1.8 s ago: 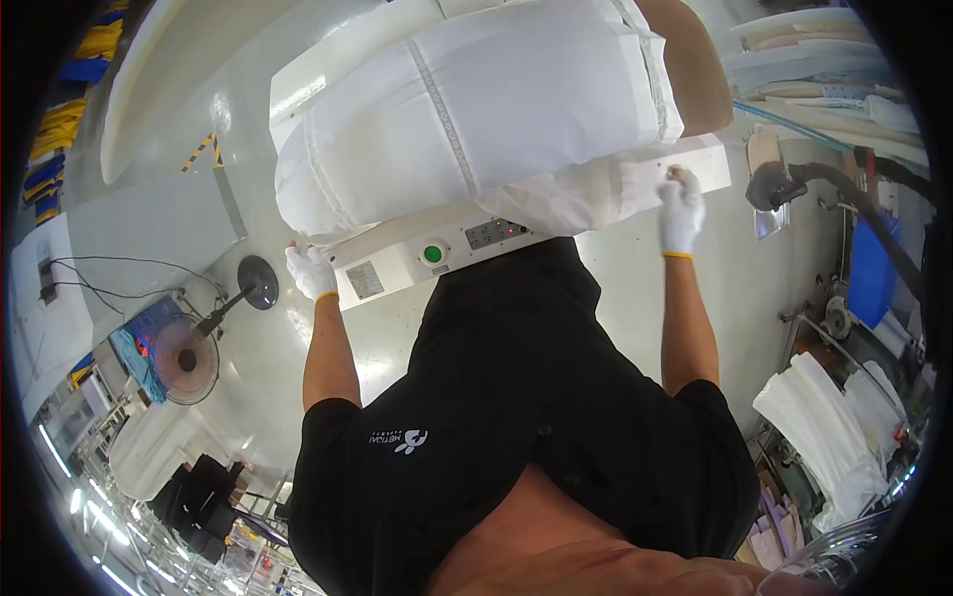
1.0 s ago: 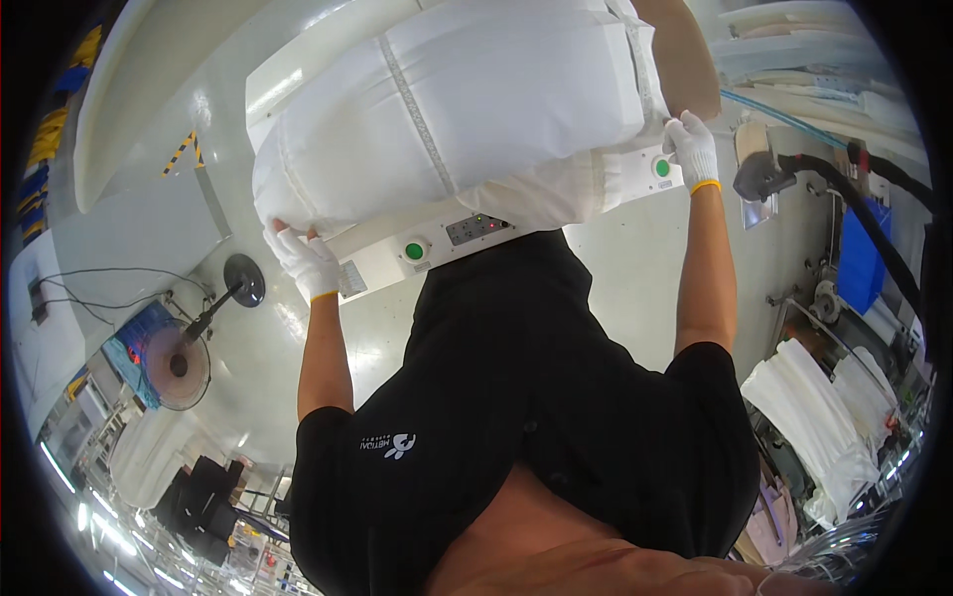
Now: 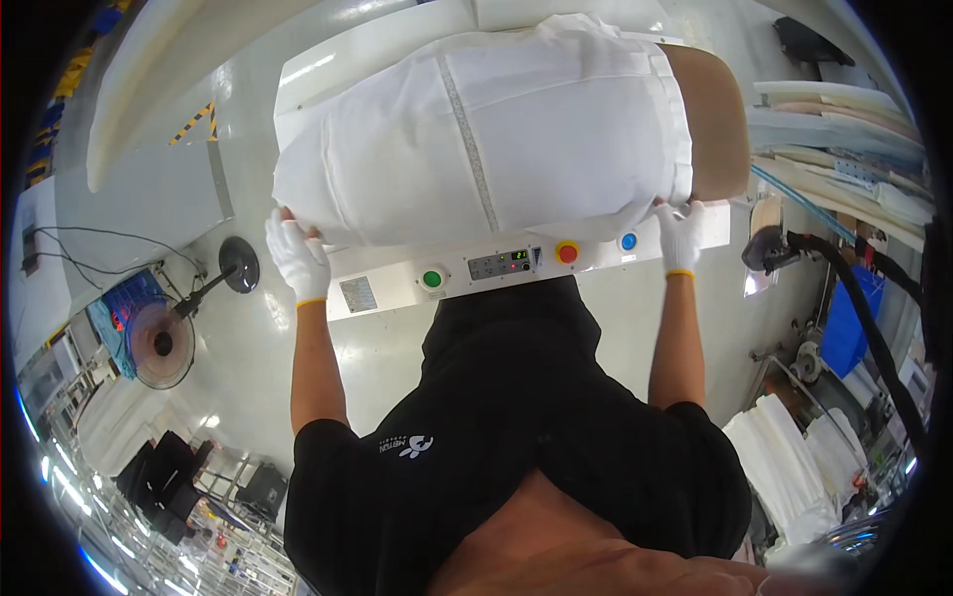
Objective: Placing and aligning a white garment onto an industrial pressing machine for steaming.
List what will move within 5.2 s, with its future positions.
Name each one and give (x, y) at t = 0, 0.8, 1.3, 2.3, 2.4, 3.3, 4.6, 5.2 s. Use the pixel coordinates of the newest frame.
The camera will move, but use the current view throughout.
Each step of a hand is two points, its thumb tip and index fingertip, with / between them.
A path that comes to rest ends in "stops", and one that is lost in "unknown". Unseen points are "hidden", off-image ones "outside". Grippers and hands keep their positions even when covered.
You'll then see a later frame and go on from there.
white garment: (488, 137) (499, 129) (511, 125) (501, 129) (512, 134) (492, 139) (497, 134) (489, 129)
left hand: (306, 229)/(290, 211) (308, 253)/(288, 245) (352, 240)/(344, 227) (339, 250)/(325, 233) (347, 234)/(333, 219) (309, 274)/(312, 264) (329, 259)/(332, 251) (325, 254)/(321, 246)
right hand: (664, 201)/(682, 203) (719, 204)/(727, 210) (660, 266)/(657, 265) (653, 220)/(664, 219) (661, 218)/(669, 218) (723, 238)/(723, 225) (663, 255)/(661, 249) (644, 246)/(644, 240)

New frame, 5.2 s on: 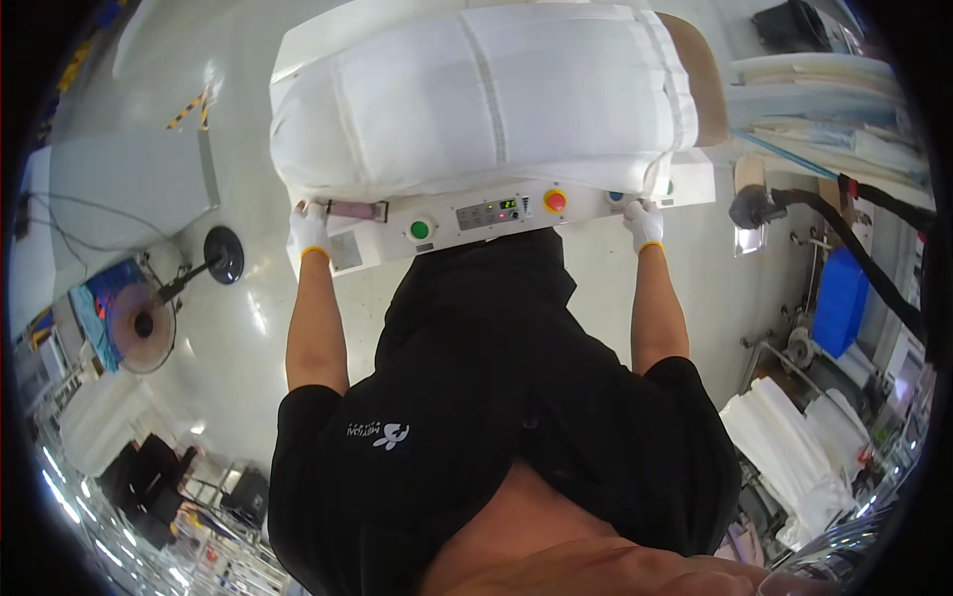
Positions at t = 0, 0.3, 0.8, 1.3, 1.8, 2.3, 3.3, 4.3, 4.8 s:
black steam iron with hose: (752, 207) (752, 207) (750, 206) (745, 203) (405, 57) (492, 27) (746, 155) (746, 194) (746, 194)
left hand: (314, 206)/(310, 202) (319, 193)/(320, 187) (328, 228)/(317, 228) (368, 249)/(360, 244) (375, 252)/(379, 243) (368, 257)/(375, 245) (360, 254)/(365, 244) (312, 237)/(316, 231) (314, 228)/(314, 224)
right hand: (634, 205)/(634, 201) (712, 212)/(713, 206) (755, 225)/(762, 207) (756, 205)/(751, 199) (430, 44)/(440, 51) (523, 10)/(529, 21) (754, 139)/(750, 149) (704, 211)/(714, 196) (668, 231)/(673, 222)

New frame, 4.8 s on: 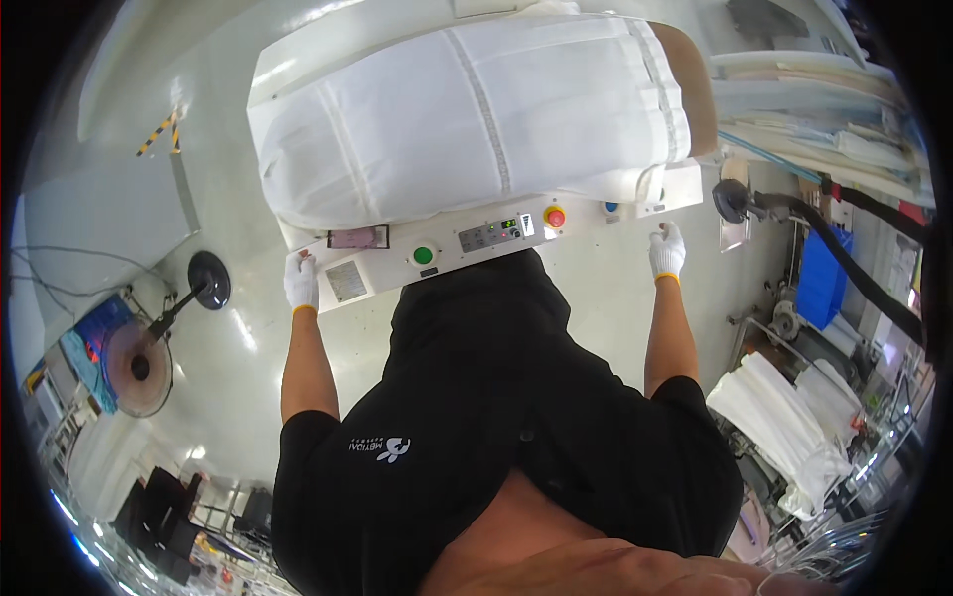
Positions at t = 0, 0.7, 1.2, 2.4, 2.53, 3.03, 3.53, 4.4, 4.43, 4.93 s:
white garment: (476, 116) (479, 119) (480, 119) (462, 111) (464, 110) (493, 101) (486, 108) (504, 104) stops
left hand: (309, 260)/(308, 254) (299, 256)/(295, 241) (290, 257)/(266, 241) (282, 143)/(273, 122) (295, 201)/(282, 175) (353, 141)/(335, 122) (299, 210)/(282, 203) (295, 273)/(271, 260) (281, 280)/(255, 267) unknown
right hand: (659, 234)/(663, 224) (472, 293)/(454, 276) (687, 162)/(708, 147) (639, 34)/(649, 11) (665, 110)/(692, 101) (688, 36)/(699, 35) (653, 155)/(651, 149) (648, 222)/(647, 218) (647, 226)/(646, 222) (591, 221)/(586, 221)

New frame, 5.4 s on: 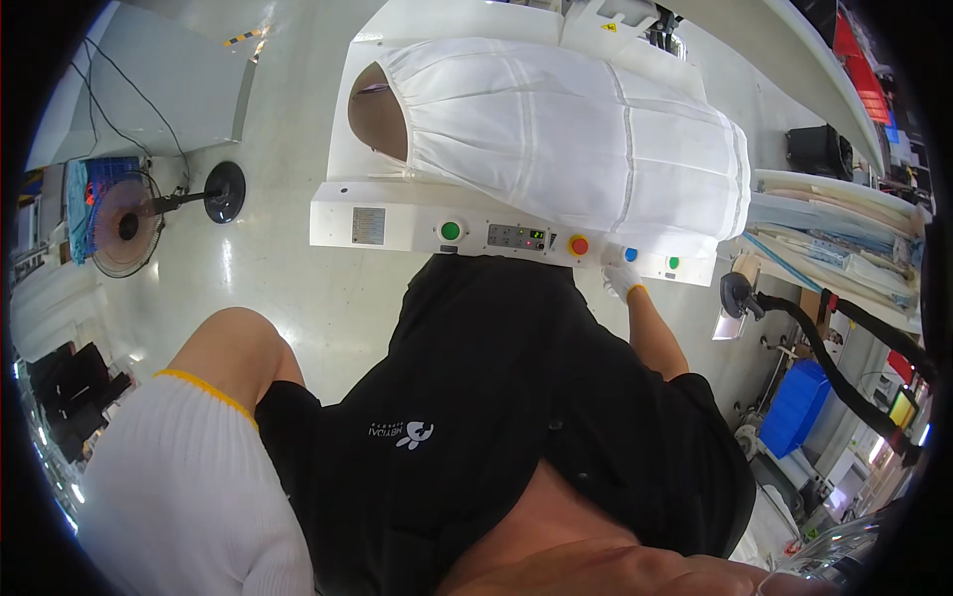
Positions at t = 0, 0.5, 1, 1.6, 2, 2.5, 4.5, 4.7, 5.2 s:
white garment: (573, 137) (573, 137) (573, 137) (573, 137) (564, 127) (540, 131) (553, 158) (551, 167) (552, 166)
right hand: (608, 266)/(603, 265) (609, 261)/(607, 260) (611, 259)/(617, 250) (611, 255)/(614, 247) (606, 253)/(617, 245) (606, 261)/(605, 259) (693, 286)/(689, 283) (729, 282)/(732, 270) (723, 290)/(727, 274)

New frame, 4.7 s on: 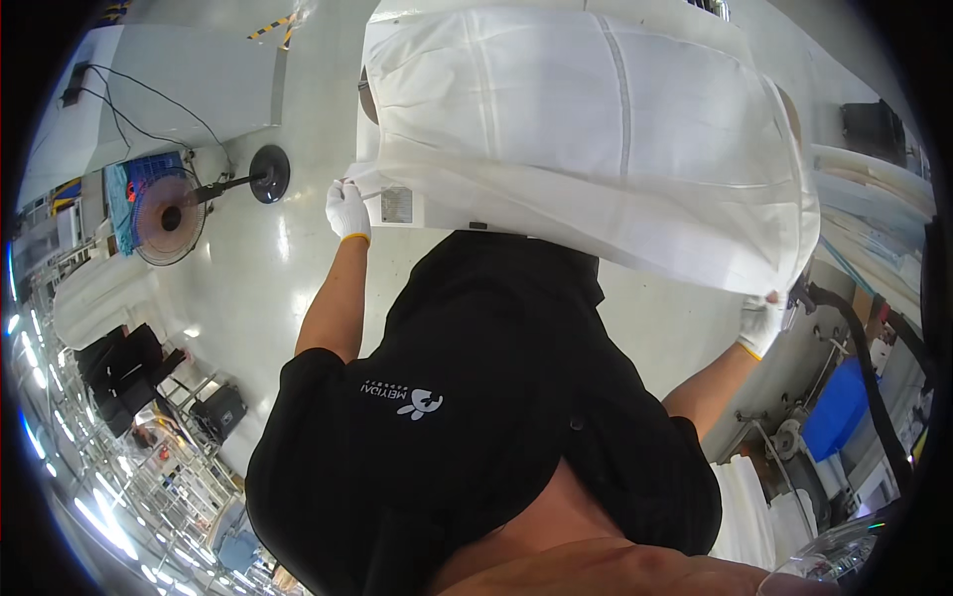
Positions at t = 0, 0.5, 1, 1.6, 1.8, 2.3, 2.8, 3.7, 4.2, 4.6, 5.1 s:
white garment: (588, 142) (589, 141) (591, 137) (589, 123) (586, 122) (587, 122) (601, 122) (601, 122) (601, 122) (601, 122) (591, 135)
black steam iron with hose: (801, 292) (801, 292) (801, 292) (801, 292) (801, 292) (801, 292) (784, 285) (699, 128) (752, 124) (783, 277) (788, 292)
left hand: (347, 184)/(350, 181) (361, 191)/(366, 186) (350, 193)/(360, 191) (354, 203)/(357, 199) (361, 201)/(363, 198) (367, 204)/(367, 203) (374, 223)/(362, 215) (428, 234)/(417, 224) (416, 256)/(411, 249) (415, 241)/(411, 237) (401, 174)/(387, 163)
right hand: (774, 282)/(778, 269) (766, 292)/(771, 274) (759, 290)/(757, 283) (689, 301)/(688, 295) (670, 300)/(667, 294) (708, 307)/(706, 304) (787, 303)/(801, 293) (716, 130)/(714, 111) (762, 92)/(755, 101) (795, 259)/(791, 260) (766, 239)/(777, 230)

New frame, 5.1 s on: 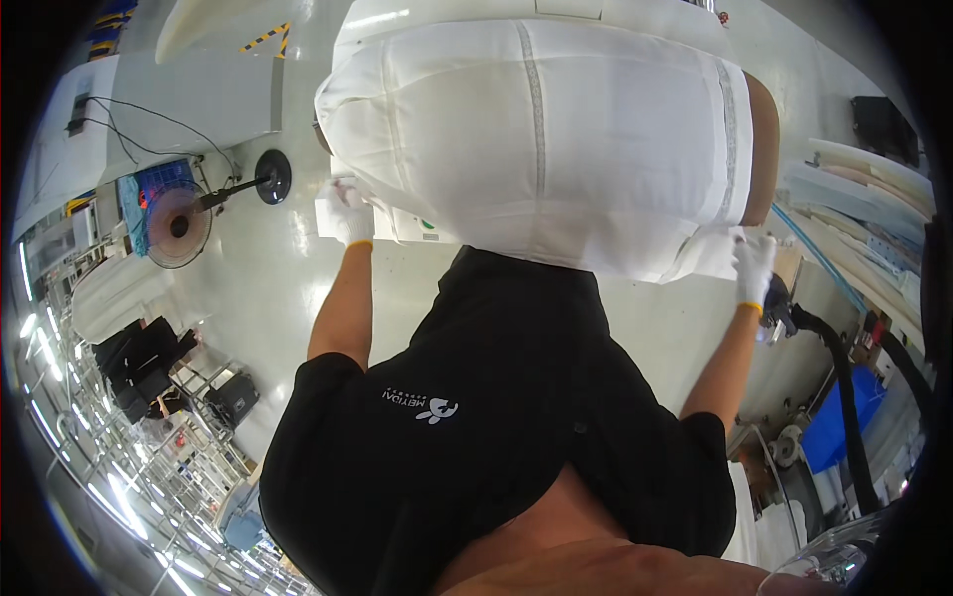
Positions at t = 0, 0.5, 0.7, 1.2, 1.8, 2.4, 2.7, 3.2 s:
white garment: (536, 142) (558, 110) (556, 107) (557, 110) (552, 123) (554, 113) stops
left hand: (360, 192)/(349, 182) (361, 65)/(356, 62) (353, 10)/(346, 11) (372, 141)/(357, 125) (362, 188)/(345, 167) (370, 225)/(361, 210) (373, 211)/(368, 203) (378, 218)/(380, 204)
right hand: (741, 245)/(756, 234) (773, 89)/(782, 89) (780, 41)/(801, 39) (720, 215)/(726, 219) (701, 278)/(707, 281) (564, 312)/(569, 304) (541, 263)/(546, 249) (563, 340)/(568, 334)

